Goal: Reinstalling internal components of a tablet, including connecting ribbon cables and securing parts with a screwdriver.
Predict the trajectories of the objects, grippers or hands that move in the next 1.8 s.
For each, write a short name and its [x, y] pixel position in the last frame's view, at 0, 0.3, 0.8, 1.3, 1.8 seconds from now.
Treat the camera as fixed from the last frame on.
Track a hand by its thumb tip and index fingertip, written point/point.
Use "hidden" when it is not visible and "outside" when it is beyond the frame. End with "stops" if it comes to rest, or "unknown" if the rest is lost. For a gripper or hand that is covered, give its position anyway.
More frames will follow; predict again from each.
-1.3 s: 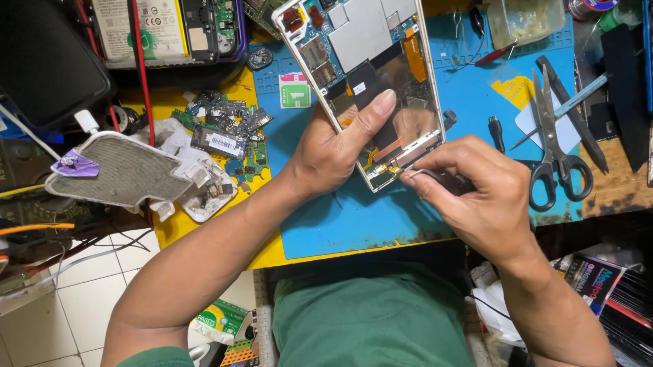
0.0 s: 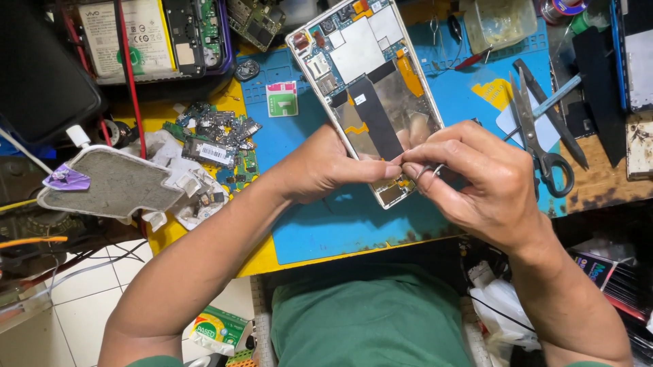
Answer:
opened tablet with white frame: [366, 94] [363, 89] [359, 85] [358, 82] [363, 87]
curved metal tweezers: [447, 172] [444, 181] [439, 173] [439, 182] [428, 198]
left hand: [397, 168]/[409, 144] [390, 157]/[404, 131] [398, 174]/[410, 165] [391, 162]/[402, 154] [393, 164]/[402, 159]
right hand: [411, 164]/[410, 156] [422, 179]/[411, 166] [404, 169]/[410, 156] [415, 175]/[406, 152] [403, 172]/[411, 165]

